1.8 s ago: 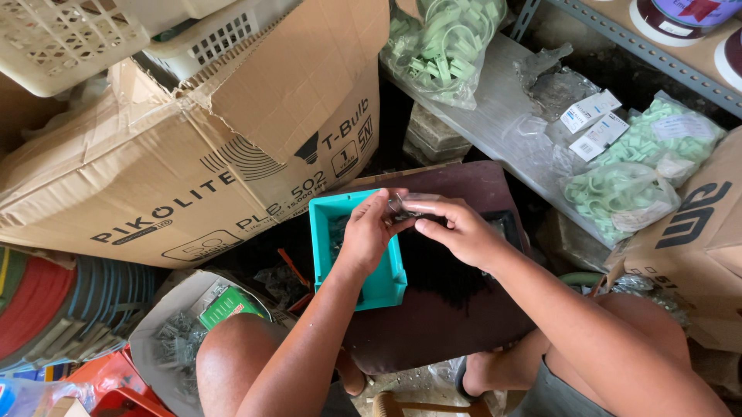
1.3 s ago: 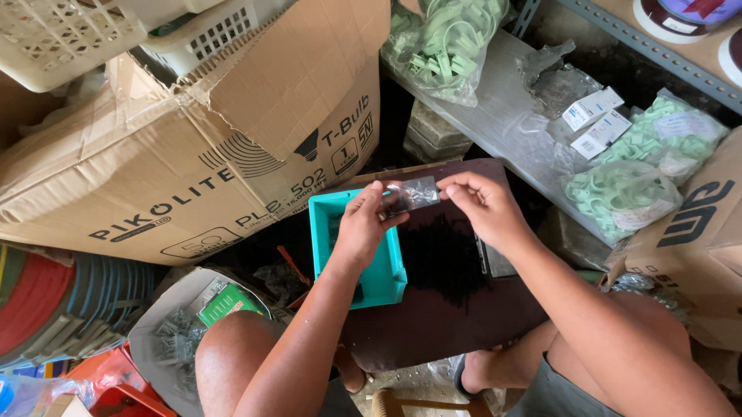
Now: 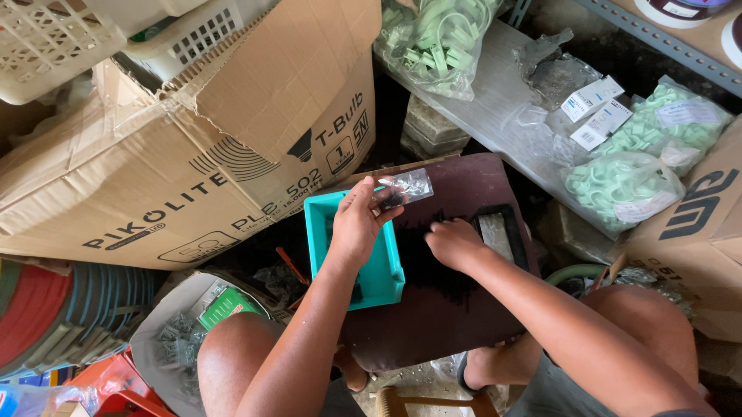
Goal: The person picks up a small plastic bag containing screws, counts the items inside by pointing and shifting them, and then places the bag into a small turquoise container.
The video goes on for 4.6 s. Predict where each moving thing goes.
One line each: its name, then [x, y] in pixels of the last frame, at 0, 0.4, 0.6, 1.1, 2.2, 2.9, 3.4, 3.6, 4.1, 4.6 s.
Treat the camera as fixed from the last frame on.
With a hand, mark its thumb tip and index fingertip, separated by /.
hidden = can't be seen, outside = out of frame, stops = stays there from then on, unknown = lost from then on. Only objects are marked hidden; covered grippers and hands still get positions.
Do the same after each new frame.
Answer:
small clear plastic bag of screws: [403, 189] [404, 188] [405, 188] [413, 190] [418, 197] [413, 197] [401, 185] stops
left hand: [368, 179]/[388, 179] [368, 179]/[386, 178] [369, 179]/[387, 178] [376, 182]/[393, 181] [388, 188]/[403, 188] [385, 187]/[402, 187] [368, 178]/[383, 173] stops
right hand: [433, 240]/[432, 244] [441, 220]/[433, 209] [448, 197]/[436, 180] [453, 178]/[458, 162] [430, 204]/[432, 191] [429, 205]/[424, 196] [427, 228]/[422, 225] [422, 265]/[426, 263] [414, 271]/[406, 260] [420, 253]/[412, 247]

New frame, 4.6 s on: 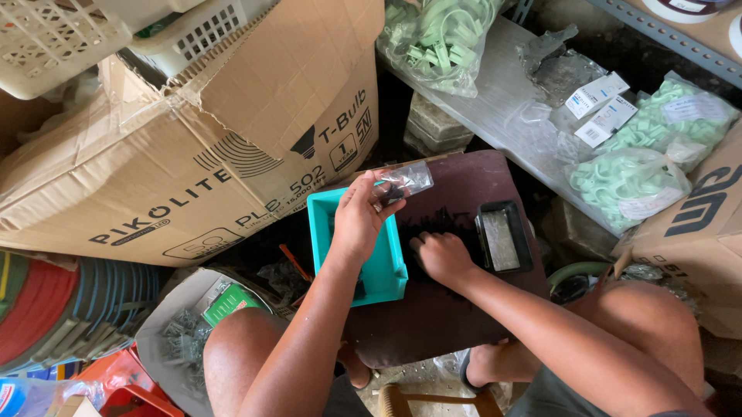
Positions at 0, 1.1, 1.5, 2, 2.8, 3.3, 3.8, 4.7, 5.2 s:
small clear plastic bag of screws: [406, 182] [410, 181] [412, 183] [414, 192] [420, 191] [412, 185] [407, 180] [430, 166] [436, 166]
left hand: [369, 174]/[385, 173] [377, 180]/[390, 175] [378, 180]/[392, 174] [389, 183]/[403, 179] [392, 184]/[406, 177] [380, 182]/[395, 178] [374, 173]/[390, 170] [395, 159]/[412, 156] [400, 162]/[416, 155]
right hand: [422, 250]/[414, 244] [460, 170]/[455, 161] [466, 165]/[459, 154] [430, 196]/[424, 180] [427, 210]/[426, 195] [445, 186]/[446, 185] [441, 230]/[438, 233] [446, 198]/[436, 194] [477, 156]/[474, 145]

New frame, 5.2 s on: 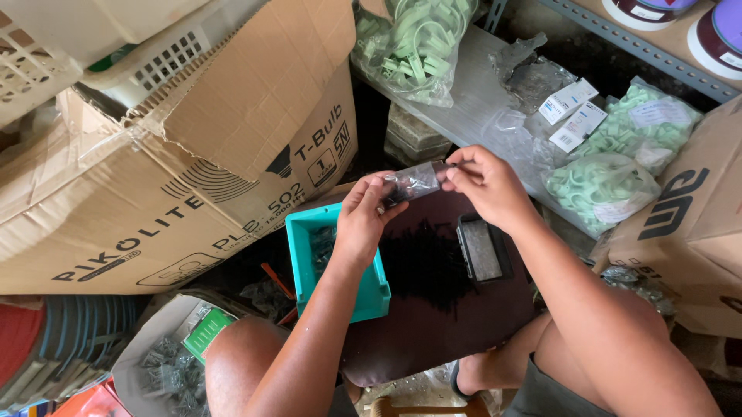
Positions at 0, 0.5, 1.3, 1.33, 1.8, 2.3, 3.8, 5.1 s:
small clear plastic bag of screws: [412, 183] [415, 180] [411, 183] [412, 183] [405, 191] [399, 189] [388, 191] [402, 196]
left hand: [375, 181]/[391, 172] [379, 181]/[392, 175] [380, 181]/[397, 176] [380, 181]/[397, 176] [379, 181]/[396, 178] [364, 184]/[380, 178] [351, 187]/[368, 181] [373, 191]/[391, 187]
right hand: [452, 172]/[448, 161] [458, 166]/[459, 155] [432, 180]/[425, 167] [428, 183]/[423, 168] [404, 209]/[395, 185] [434, 181]/[427, 173] [409, 207]/[403, 207] [416, 195]/[409, 181]

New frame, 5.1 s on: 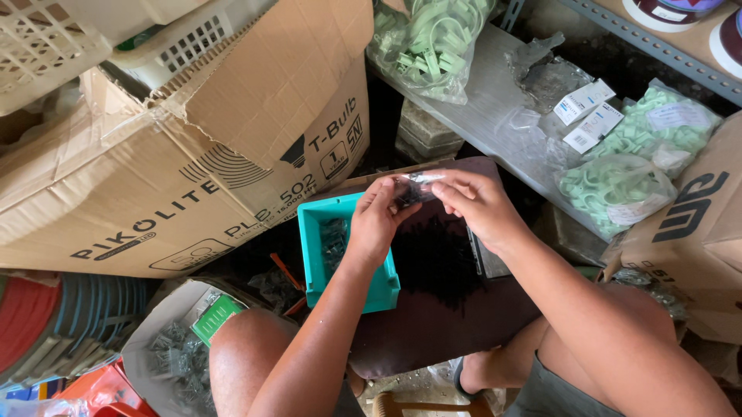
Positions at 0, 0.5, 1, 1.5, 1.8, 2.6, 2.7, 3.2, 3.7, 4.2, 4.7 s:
small clear plastic bag of screws: [416, 188] [414, 191] [415, 188] [399, 183] [401, 185] [398, 181] [401, 182] [415, 184] [409, 191] [413, 191] [415, 194]
left hand: [387, 182]/[405, 179] [388, 181]/[406, 178] [386, 182]/[403, 177] [364, 178]/[379, 172] [364, 180]/[381, 175] [361, 180]/[378, 174] [364, 180]/[380, 173] [383, 180]/[398, 175] [381, 183]/[399, 179] [384, 183]/[401, 176] [387, 186]/[405, 180]
right hand: [432, 186]/[424, 172] [423, 203]/[412, 180] [423, 199]/[419, 187] [434, 205]/[433, 197] [416, 255]/[419, 255] [435, 193]/[433, 183] [450, 172]/[449, 161] [436, 179]/[433, 168] [415, 201]/[408, 179] [420, 203]/[418, 188] [421, 201]/[420, 194]

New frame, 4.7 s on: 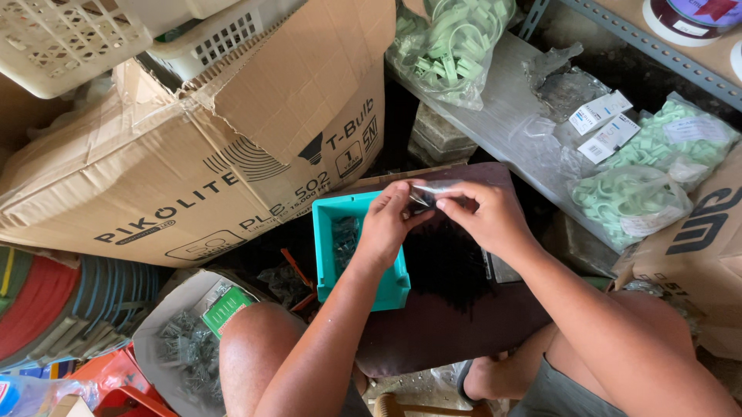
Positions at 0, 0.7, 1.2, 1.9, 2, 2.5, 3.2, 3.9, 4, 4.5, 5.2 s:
small clear plastic bag of screws: [431, 193] [418, 183] [417, 181] [425, 182] [426, 181] [423, 187] stops
left hand: [404, 185]/[421, 180] [384, 178]/[400, 171] [382, 177]/[398, 171] [390, 179]/[405, 174] [391, 179]/[406, 175] [395, 180]/[411, 176] [396, 178]/[412, 176] [414, 189]/[416, 180] [409, 184]/[414, 180] [401, 181]/[415, 178] [397, 180]/[414, 174]
right hand: [438, 200]/[437, 193] [437, 238]/[430, 236] [428, 250]/[425, 245] [472, 166]/[476, 155] [462, 172]/[466, 159] [429, 187]/[425, 173] [431, 200]/[424, 175] [433, 200]/[426, 178] [437, 199]/[434, 177] [427, 209]/[424, 182] [429, 212]/[427, 186]

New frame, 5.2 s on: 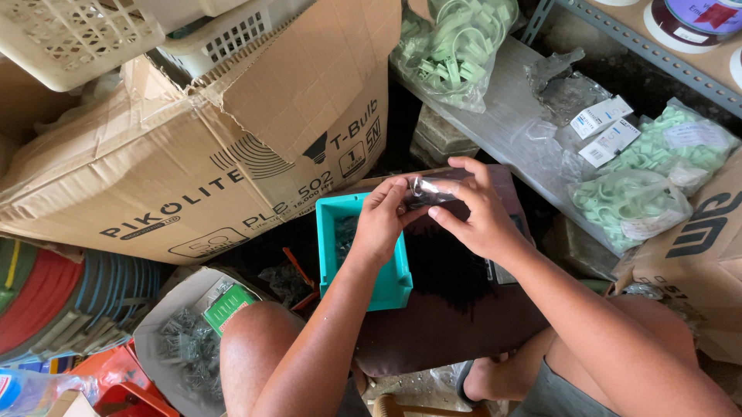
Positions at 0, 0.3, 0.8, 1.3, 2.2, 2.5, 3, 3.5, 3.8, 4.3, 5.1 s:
small clear plastic bag of screws: [434, 189] [434, 190] [417, 180] [418, 181] [398, 196] [401, 193] [415, 192] [416, 193] [415, 194] stops
left hand: [403, 179]/[419, 173] [403, 181]/[418, 178] [383, 176]/[397, 173] [382, 175]/[400, 171] [361, 191]/[382, 185] [364, 186]/[384, 180] [378, 187]/[397, 181] [378, 187]/[398, 180] [377, 188]/[397, 181] [383, 190]/[402, 184] [383, 190]/[403, 183]
right hand: [433, 211]/[432, 186] [434, 209]/[431, 183] [456, 182]/[452, 169] [424, 249]/[419, 244] [421, 217]/[422, 210] [450, 197]/[447, 170] [456, 186]/[457, 167] [453, 182]/[457, 172] [448, 186]/[445, 179] [435, 197]/[427, 183] [427, 208]/[420, 194]

